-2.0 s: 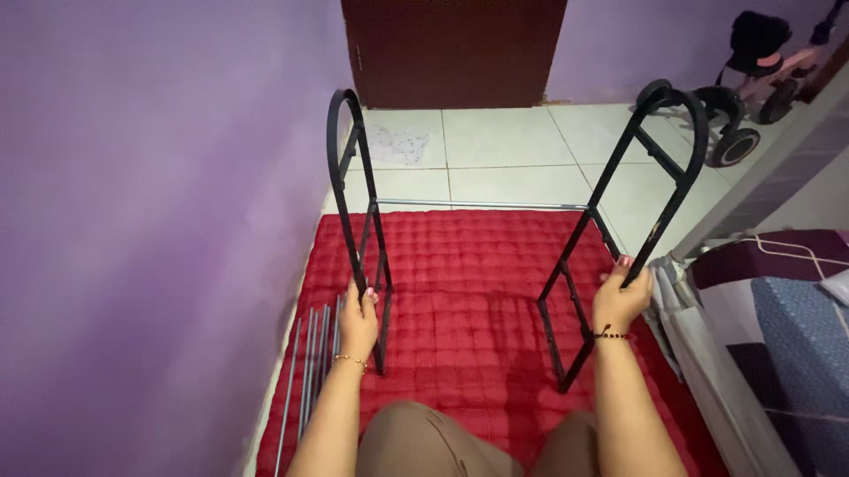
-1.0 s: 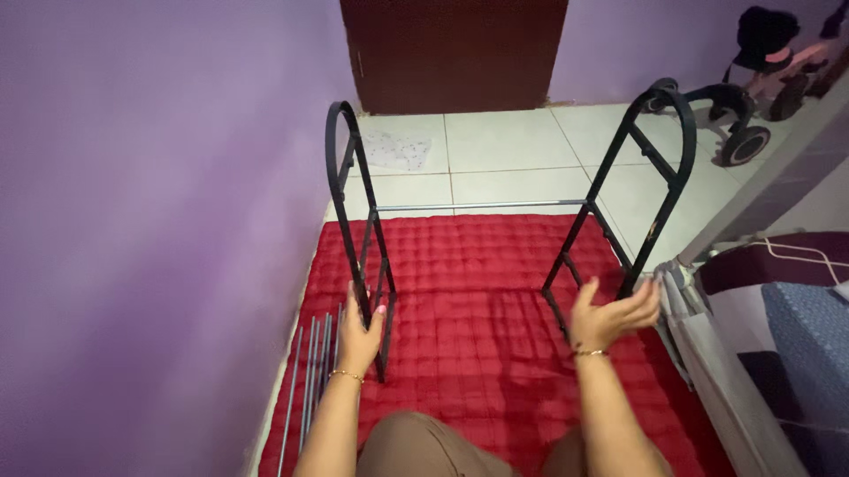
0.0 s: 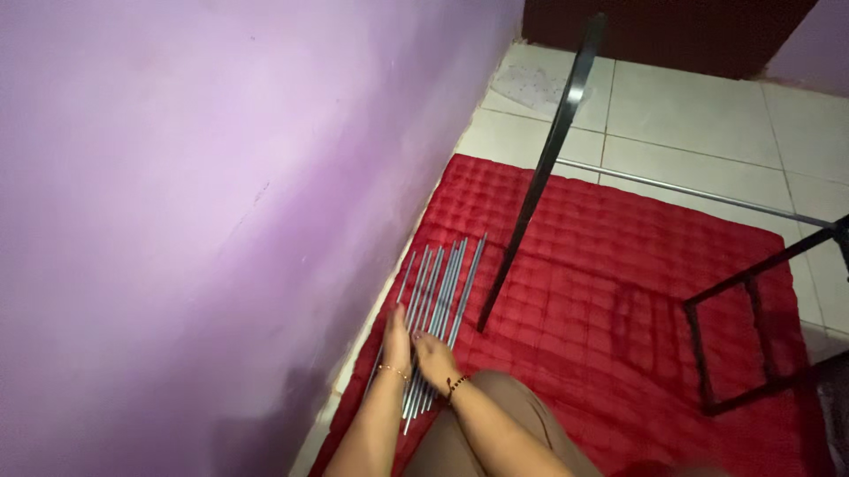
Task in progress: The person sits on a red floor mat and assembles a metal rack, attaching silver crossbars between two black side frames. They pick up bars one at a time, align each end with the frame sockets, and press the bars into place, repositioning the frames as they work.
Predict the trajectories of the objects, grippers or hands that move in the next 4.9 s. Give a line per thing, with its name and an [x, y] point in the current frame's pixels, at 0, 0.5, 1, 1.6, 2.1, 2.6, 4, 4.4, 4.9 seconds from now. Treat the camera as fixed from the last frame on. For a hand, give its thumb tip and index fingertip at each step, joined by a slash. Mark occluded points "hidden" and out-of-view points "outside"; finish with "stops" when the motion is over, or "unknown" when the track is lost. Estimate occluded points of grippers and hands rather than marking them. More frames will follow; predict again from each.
black side frame: [541, 179] [541, 179] [541, 179] [541, 179] [541, 179] [541, 179] [538, 161] [532, 201] [520, 251]
black side frame: [796, 311] [796, 311] [796, 311] [796, 311] [796, 311] [796, 311] outside [776, 269] [731, 310]
silver crossbar: [690, 192] [690, 192] [690, 192] [690, 192] [690, 192] [690, 192] [679, 175] [641, 219] [617, 264]
silver crossbar: [466, 305] [470, 316] [467, 313] [428, 286] [512, 347] [630, 381] [763, 386] [776, 361] [782, 366]
left hand: [398, 305]/[399, 306] [448, 335]/[447, 323] [443, 337]/[442, 324] [432, 294]/[427, 272] [503, 331]/[503, 314] [532, 358]/[504, 316] [478, 298]/[474, 284] [482, 269]/[483, 260] [485, 267]/[483, 264]
right hand: [416, 335]/[415, 328] [454, 336]/[470, 337] [451, 342]/[461, 345] [451, 324]/[450, 314] [581, 376]/[582, 366] [636, 396]/[636, 378] [779, 390]/[796, 392] [784, 341]/[794, 350] [776, 342]/[775, 345]

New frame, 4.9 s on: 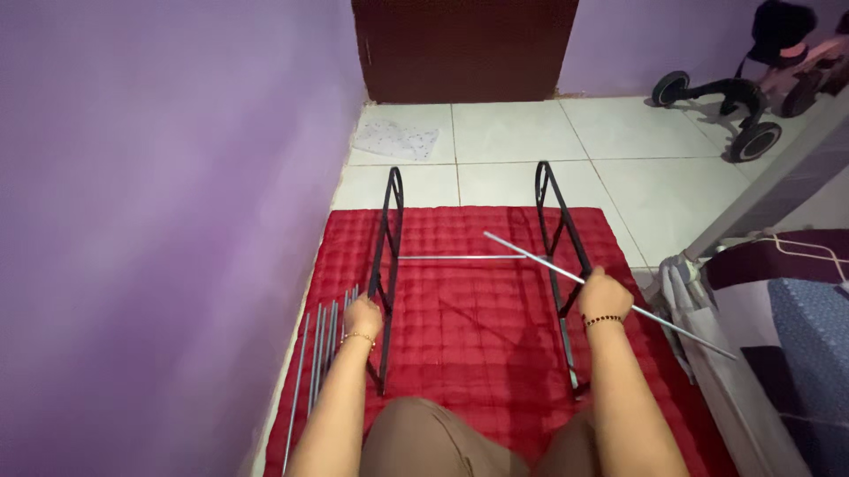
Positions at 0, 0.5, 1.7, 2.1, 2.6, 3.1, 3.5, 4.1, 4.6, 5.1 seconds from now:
black side frame: [386, 272] [386, 283] [390, 260] [383, 257] [383, 254] [379, 253] [379, 255] [387, 263] [400, 246] [400, 246]
black side frame: [564, 265] [565, 284] [570, 265] [570, 265] [570, 265] [570, 265] [570, 265] [570, 265] [570, 265] [563, 266]
silver crossbar: [608, 294] [617, 296] [500, 348] [506, 341] [504, 342] [502, 339] [500, 339] [490, 365] [483, 372] [460, 375]
left hand: [372, 297]/[371, 295] [366, 310]/[356, 303] [388, 373]/[384, 375] [385, 360]/[379, 369] [385, 352]/[378, 365] [383, 350]/[379, 363] [383, 352]/[381, 366] [385, 356]/[380, 364] [444, 361]/[429, 367] [532, 376]/[531, 372]
right hand: [596, 278]/[598, 280] [567, 283]/[580, 263] [462, 361]/[453, 353] [464, 354]/[455, 343] [463, 353]/[454, 343] [462, 348]/[454, 340] [454, 346]/[458, 346] [464, 361]/[457, 356] [543, 378]/[548, 385] [555, 387]/[561, 379]

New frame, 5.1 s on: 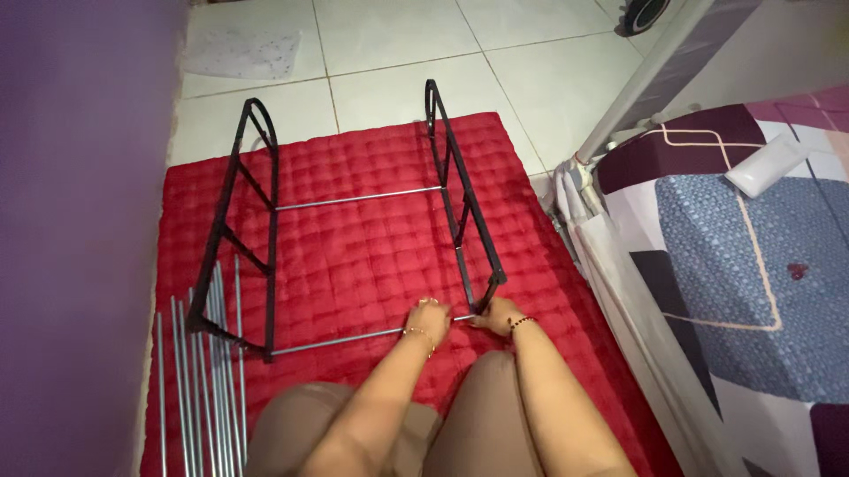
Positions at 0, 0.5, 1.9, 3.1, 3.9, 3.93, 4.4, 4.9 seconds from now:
black side frame: [460, 199] [468, 191] [468, 185] [464, 179] [457, 179] [455, 179] [448, 178] [452, 186]
silver crossbar: [373, 335] [376, 326] [373, 321] [372, 315] [368, 318] [367, 317] [369, 323] [378, 321]
left hand: [447, 318]/[447, 313] [443, 307]/[445, 305] [449, 299]/[451, 298] [449, 295]/[456, 293] [446, 296]/[455, 290] [446, 297]/[455, 291] [448, 301]/[455, 297] [454, 301]/[458, 297]
right hand: [472, 322]/[478, 311] [486, 288]/[490, 285] [484, 283]/[491, 278] [487, 275]/[490, 270] [479, 278]/[483, 270] [478, 278]/[483, 271] [473, 282]/[481, 278] [472, 292]/[482, 279]

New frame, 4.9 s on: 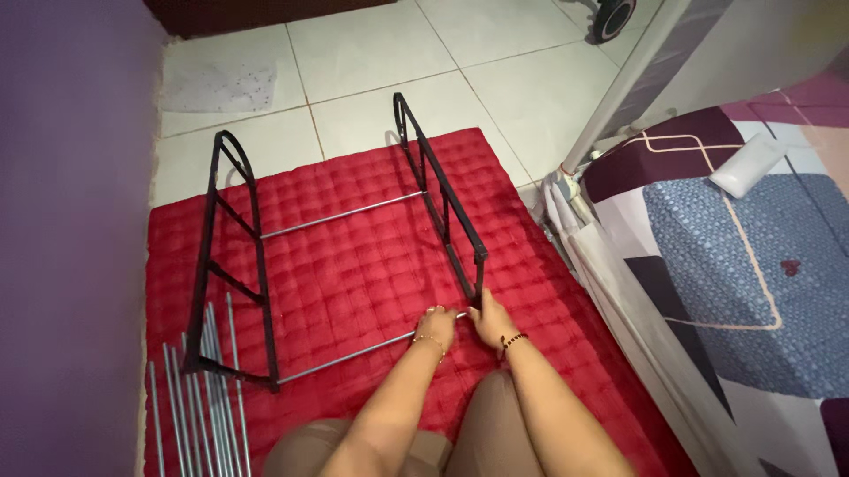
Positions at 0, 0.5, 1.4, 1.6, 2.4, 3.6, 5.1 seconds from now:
silver crossbar: hidden hidden [261, 389] [266, 384] [154, 444] [426, 356] [403, 321]
left hand: [451, 319]/[455, 315] [363, 318]/[358, 301] [211, 436]/[213, 421] [219, 423]/[220, 408] [68, 462]/[55, 437] [316, 386]/[314, 372] [260, 368]/[260, 361]
right hand: [469, 310]/[478, 295] [368, 334]/[363, 303] [249, 418]/[265, 397] [260, 405]/[273, 386] [170, 454]/[153, 433] [369, 371]/[341, 355] [337, 349]/[326, 345]

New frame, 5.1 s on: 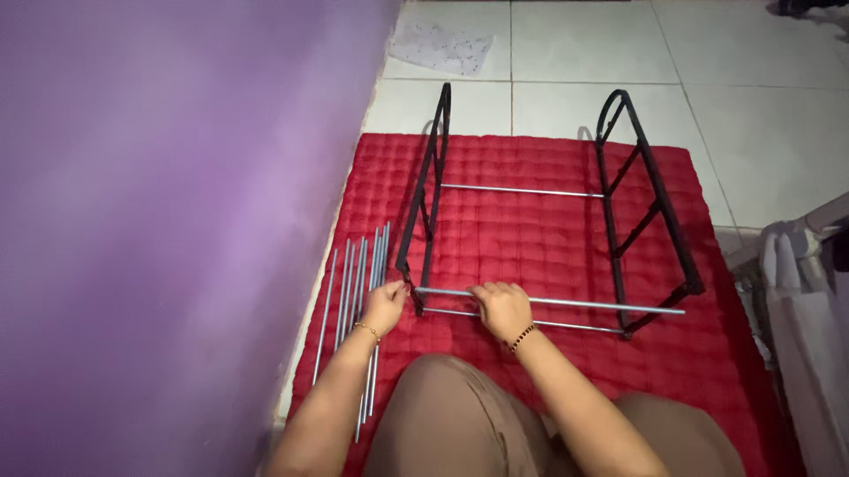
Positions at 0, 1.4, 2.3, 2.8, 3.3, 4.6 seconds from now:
silver crossbar: [549, 301] [539, 300] [511, 294] [508, 291] [508, 292] [509, 284]
left hand: [407, 286]/[407, 282] [425, 315]/[395, 283] [616, 309]/[616, 298] [607, 300]/[605, 300] [610, 302]/[606, 302] [622, 305]/[629, 295]
right hand: [480, 298]/[472, 291] [483, 292]/[482, 277] [640, 307]/[643, 299] [645, 305]/[645, 299] [643, 303]/[644, 298] [635, 303]/[640, 296]

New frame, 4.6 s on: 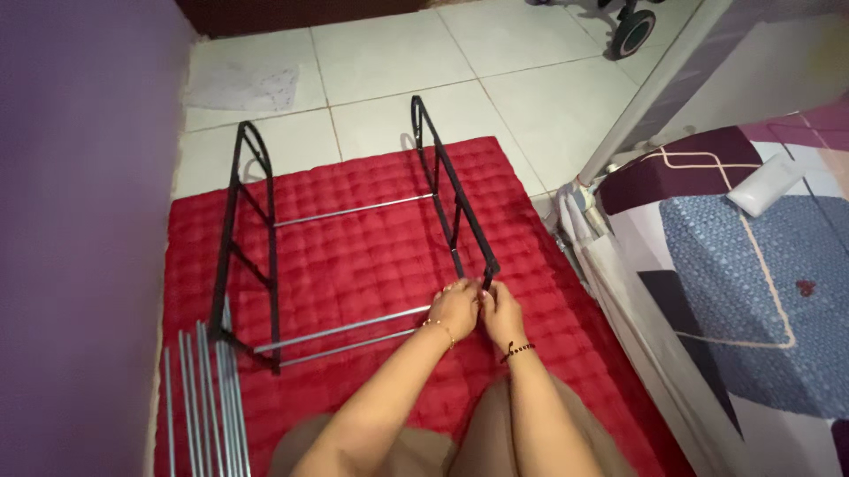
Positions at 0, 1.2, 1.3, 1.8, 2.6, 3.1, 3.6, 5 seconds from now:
silver crossbar: hidden [256, 401] [259, 397] [258, 396] [188, 397] [346, 360] [407, 350] [388, 302]
left hand: [473, 301]/[477, 289] [247, 457]/[246, 431] [257, 455]/[248, 428] [254, 457]/[246, 427] [148, 426]/[110, 405] [218, 399]/[228, 381] [294, 359]/[305, 353] [230, 327]/[230, 315]
right hand: [485, 293]/[487, 284] [257, 416]/[264, 408] [261, 415]/[271, 412] [259, 419]/[273, 415] [193, 400]/[181, 391] [402, 368]/[379, 348] [335, 377]/[307, 359] [287, 329]/[268, 322]

